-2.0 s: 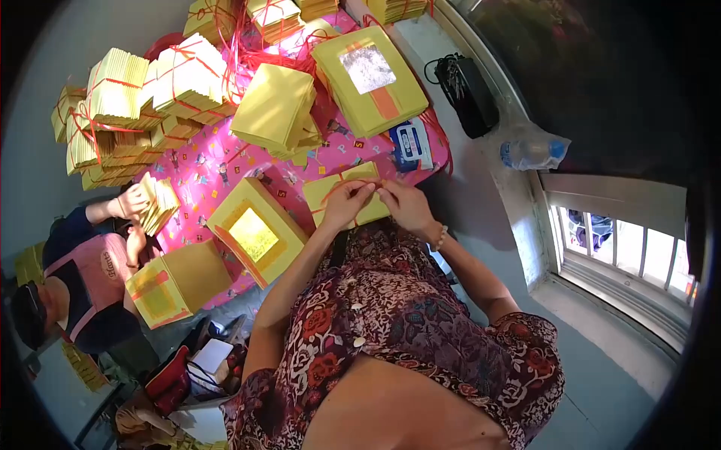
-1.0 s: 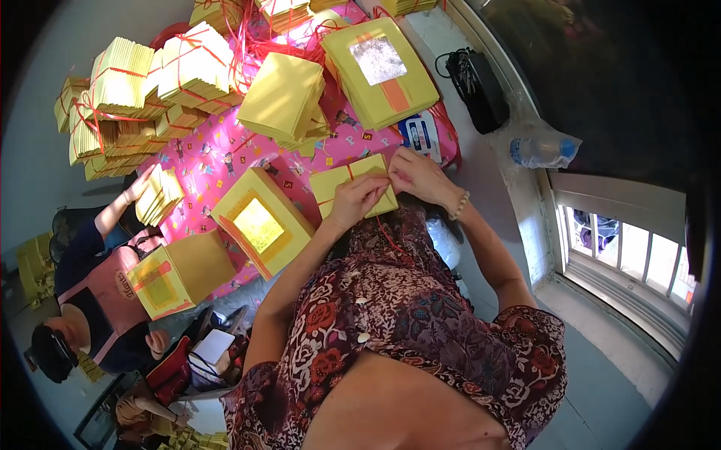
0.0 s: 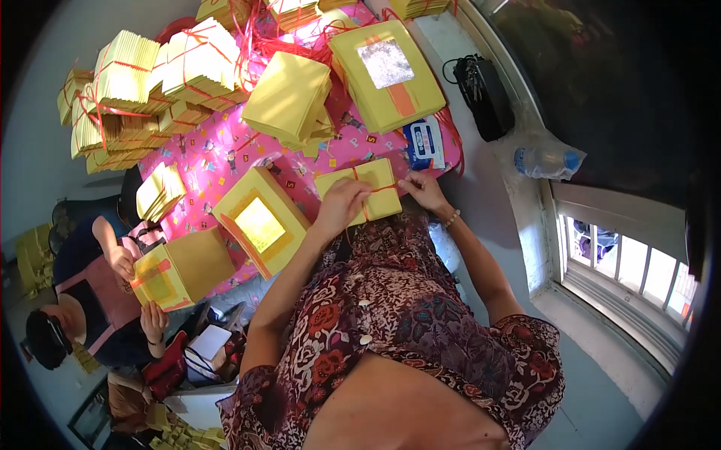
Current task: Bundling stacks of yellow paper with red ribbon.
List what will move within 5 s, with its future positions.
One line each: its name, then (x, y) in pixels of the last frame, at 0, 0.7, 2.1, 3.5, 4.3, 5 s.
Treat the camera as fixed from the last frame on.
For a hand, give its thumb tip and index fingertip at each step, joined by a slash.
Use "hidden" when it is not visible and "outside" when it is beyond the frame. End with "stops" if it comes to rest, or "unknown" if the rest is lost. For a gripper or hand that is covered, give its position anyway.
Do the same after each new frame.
left hand: (365, 194)/(366, 189) (382, 181)/(380, 180) (382, 196)/(387, 192) (367, 199)/(363, 196) (332, 193)/(321, 186) (309, 168)/(321, 173)
right hand: (400, 183)/(408, 187) (410, 184)/(419, 183) (391, 189)/(389, 178) (400, 188)/(404, 183) (399, 185)/(390, 180) (383, 152)/(382, 162)

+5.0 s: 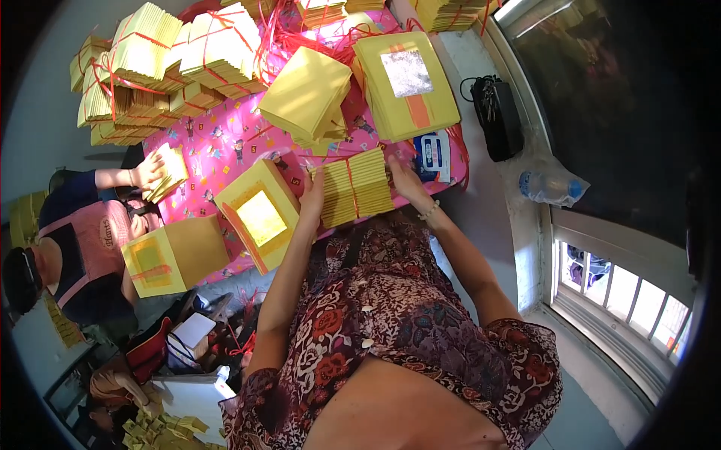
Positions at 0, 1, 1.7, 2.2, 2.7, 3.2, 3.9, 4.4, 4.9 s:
left hand: (315, 168)/(325, 174) (328, 179)/(309, 176) (328, 177)/(316, 173) (322, 179)/(309, 184) (324, 180)/(314, 187) (325, 179)/(315, 185) (325, 179)/(317, 185) (327, 177)/(313, 176) (329, 176)/(318, 173)
right hand: (389, 160)/(387, 170) (378, 165)/(377, 159) (373, 164)/(372, 162) (374, 163)/(374, 163) (372, 164)/(377, 163) (331, 177)/(326, 174) (329, 178)/(329, 174) (357, 156)/(356, 150) (376, 170)/(377, 165)

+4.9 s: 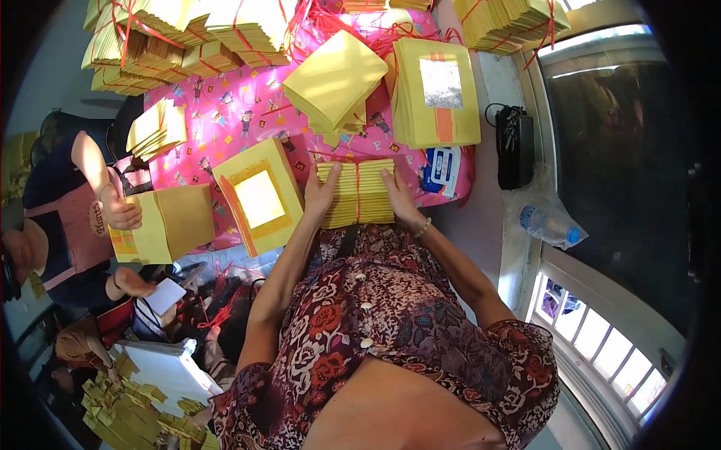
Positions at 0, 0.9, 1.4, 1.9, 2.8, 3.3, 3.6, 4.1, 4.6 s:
yellow paper bundle tied with red ribbon: (357, 192) (356, 191) (357, 191) (356, 192) (355, 190) (354, 189) (354, 189) (355, 187) (359, 172)
left hand: (337, 166)/(324, 160) (344, 182)/(329, 167) (333, 175)/(323, 167) (326, 169)/(324, 160) (313, 151)/(332, 157) (340, 187)/(326, 172) (340, 189)/(328, 171) (334, 170)/(318, 157) (309, 164)/(328, 153)
right hand: (385, 170)/(386, 165) (398, 169)/(381, 169) (390, 170)/(384, 166) (388, 167)/(385, 163) (395, 157)/(379, 162) (383, 184)/(384, 166) (384, 183)/(385, 166) (384, 173)/(383, 163) (395, 174)/(397, 158)

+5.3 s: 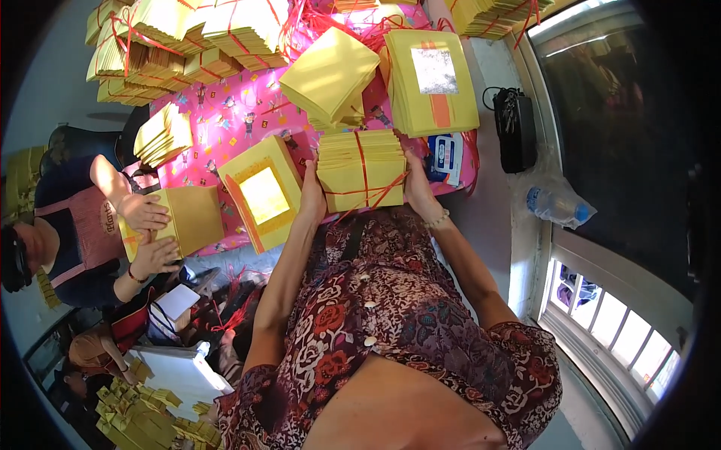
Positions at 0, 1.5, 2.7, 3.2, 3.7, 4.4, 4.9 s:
yellow paper bundle tied with red ribbon: (362, 171) (362, 186) stops
left hand: (307, 160)/(328, 154) (349, 175)/(335, 163) (345, 176)/(335, 168) (347, 178)/(327, 164) (348, 175)/(325, 159) (336, 161)/(321, 154) (338, 161)/(325, 159)
right hand: (409, 151)/(391, 148) (377, 185)/(382, 164) (379, 185)/(392, 172) (386, 180)/(391, 168) (394, 166)/(393, 158) (388, 159)/(389, 154) (383, 165)/(389, 156)

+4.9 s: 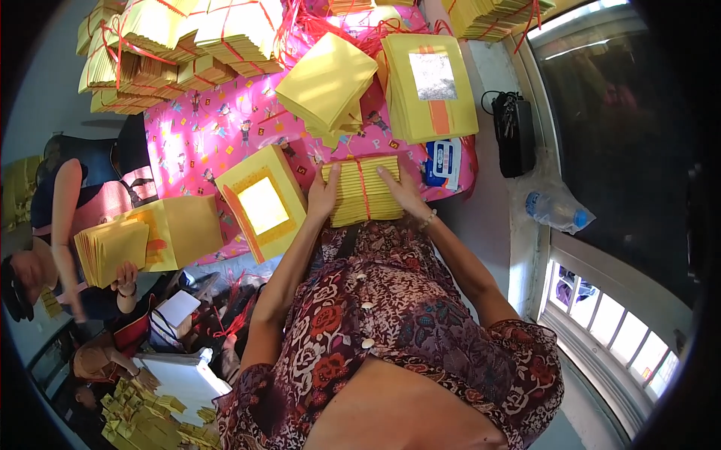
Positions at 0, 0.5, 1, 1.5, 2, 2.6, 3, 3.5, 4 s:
left hand: (336, 166)/(322, 164) (342, 168)/(320, 164) (342, 168)/(321, 163) (347, 171)/(319, 162) (346, 175)/(318, 165) (344, 176)/(316, 165) (344, 183)/(313, 166) (348, 193)/(331, 176) (350, 190)/(334, 175)
right hand: (380, 169)/(387, 160) (380, 172)/(387, 162) (368, 160)/(369, 152) (337, 165)/(339, 161) (335, 165)/(342, 161) (335, 166)/(341, 161) (368, 159)/(365, 150) (390, 188)/(389, 177) (384, 190)/(381, 178)

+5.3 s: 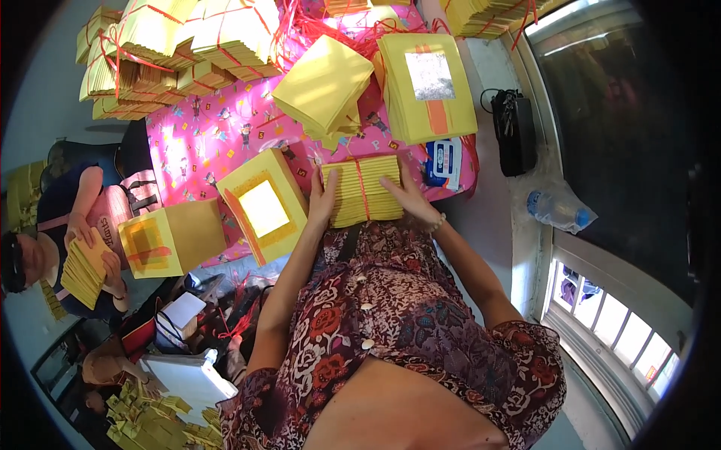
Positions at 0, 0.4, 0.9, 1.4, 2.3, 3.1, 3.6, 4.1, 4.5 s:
yellow paper bundle tied with red ribbon: (362, 190) (363, 188) (337, 183) (238, 112) outside (209, 15) stops
loose stack of folded yellow paper: (322, 83) (322, 83) (322, 83) (322, 83) (322, 83) (322, 83) (324, 89) (342, 112) (351, 150)
left hand: (334, 171)/(323, 163) (334, 169)/(329, 165) (283, 167)/(314, 163) (178, 161)/(234, 120) (144, 31)/(190, 31) (269, 89)/(279, 103) (307, 93)/(289, 94) (343, 126)/(304, 112) (360, 165)/(323, 146)
right hand: (381, 178)/(392, 155) (386, 189)/(392, 166) (391, 235)/(394, 164) (279, 100)/(256, 39) outside (362, 110)/(365, 110) (345, 101)/(347, 103) (379, 109)/(363, 106) (399, 131)/(364, 132)

